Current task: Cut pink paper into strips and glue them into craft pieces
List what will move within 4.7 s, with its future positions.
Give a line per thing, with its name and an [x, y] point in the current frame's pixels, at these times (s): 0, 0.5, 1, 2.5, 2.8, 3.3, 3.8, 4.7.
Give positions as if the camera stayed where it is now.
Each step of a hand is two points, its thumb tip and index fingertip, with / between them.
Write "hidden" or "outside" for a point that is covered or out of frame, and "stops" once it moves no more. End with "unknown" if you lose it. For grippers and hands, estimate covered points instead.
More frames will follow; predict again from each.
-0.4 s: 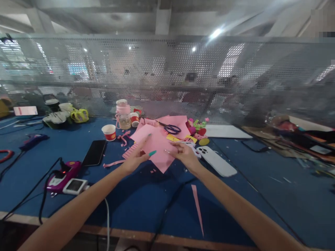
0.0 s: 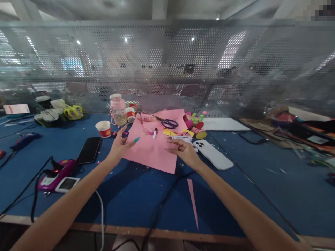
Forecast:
long pink paper rectangle: [152, 151] [126, 123] [124, 120] hidden [155, 198] stops
thin pink paper sliver: hidden [192, 169] [192, 169] [152, 150] [154, 150] [152, 150] stops
left hand: [138, 142]/[130, 127] [119, 129]/[113, 127] [114, 127]/[112, 128] unknown
right hand: [167, 150]/[167, 142] [184, 139]/[187, 143] [190, 149]/[193, 153] [153, 150]/[159, 153] [154, 147]/[161, 152] [154, 147]/[158, 152] [153, 148]/[155, 152] [153, 150]/[154, 155]

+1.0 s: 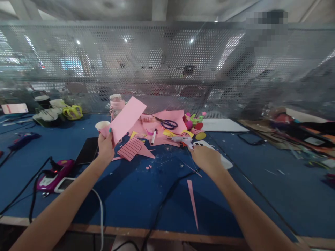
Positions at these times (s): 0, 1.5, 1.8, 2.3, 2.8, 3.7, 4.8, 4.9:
long pink paper rectangle: [125, 120] hidden [155, 199] [156, 198] [157, 198] [156, 197] [164, 189] [164, 189]
thin pink paper sliver: [193, 169] [153, 151] [154, 151] [152, 150] [150, 152] [150, 152] [152, 150] [152, 150]
right hand: [190, 150]/[193, 154] [153, 151]/[159, 154] [155, 148]/[161, 153] [154, 147]/[158, 152] [153, 149]/[155, 153] [153, 151]/[154, 155] [156, 149]/[158, 156] [156, 149]/[158, 157]

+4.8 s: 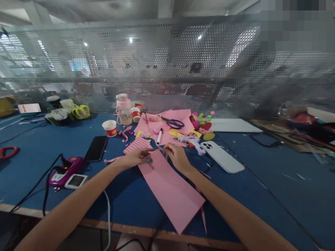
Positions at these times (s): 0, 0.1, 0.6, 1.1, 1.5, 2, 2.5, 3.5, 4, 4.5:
long pink paper rectangle: [170, 188] [170, 189] [169, 188] [170, 186] [170, 189] [182, 187] [188, 189] stops
white hot glue gun: [192, 142] [192, 142] [192, 142] [192, 142] [188, 138] [189, 137] [192, 135] [187, 137] [187, 138] [190, 136]
thin pink paper sliver: [159, 149] [159, 148] [159, 148] [198, 169] stops
left hand: [154, 162]/[157, 152] [154, 162]/[157, 152] [149, 151]/[148, 139] [149, 155]/[150, 160] [161, 178]/[171, 182] [174, 176]/[185, 174] [178, 178]/[191, 177] stops
right hand: [162, 148]/[164, 155] [162, 148]/[163, 156] [167, 147]/[169, 154] [186, 137]/[203, 135] [186, 139]/[197, 141] [186, 142]/[192, 143] [193, 145]/[198, 137] [191, 145]/[193, 139] [191, 144]/[193, 139] [194, 143]/[199, 137]

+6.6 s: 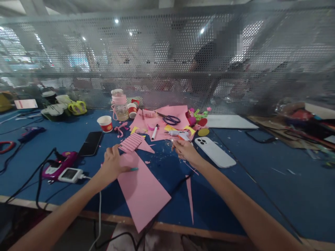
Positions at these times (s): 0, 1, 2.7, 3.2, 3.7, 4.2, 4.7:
long pink paper rectangle: [141, 189] [148, 177] [162, 184] stops
left hand: [133, 167]/[120, 146] [152, 148]/[150, 148] [157, 158]/[158, 152] [157, 157]/[156, 151] stops

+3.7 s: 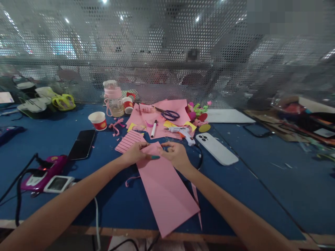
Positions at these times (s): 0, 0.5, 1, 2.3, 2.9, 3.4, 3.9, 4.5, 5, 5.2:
left hand: [156, 158]/[154, 151] [157, 157]/[155, 151] [155, 157]/[155, 151] [157, 159]/[159, 147] [157, 159]/[159, 147] [156, 159]/[159, 146] [156, 160]/[160, 145] stops
right hand: [158, 148]/[161, 149] [160, 148]/[160, 148] [160, 150]/[159, 149] [167, 144]/[169, 150] [171, 139]/[172, 137] [169, 140]/[171, 141] [167, 142]/[164, 136] stops

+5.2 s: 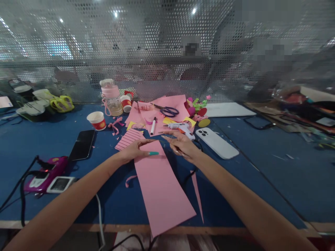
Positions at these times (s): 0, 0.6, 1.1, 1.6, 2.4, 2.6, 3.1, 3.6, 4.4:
left hand: [154, 154]/[157, 141] [145, 134]/[146, 137] [148, 142]/[147, 132] [145, 141]/[148, 133] [158, 131]/[154, 143] [158, 130]/[154, 142] [156, 137]/[154, 141] [157, 140]/[154, 141] [155, 142]/[151, 143]
right hand: [166, 139]/[162, 134] [173, 126]/[166, 136] [165, 136]/[172, 146] [166, 135]/[172, 146] [163, 137]/[169, 147] [164, 136]/[169, 146] [164, 137]/[168, 146] stops

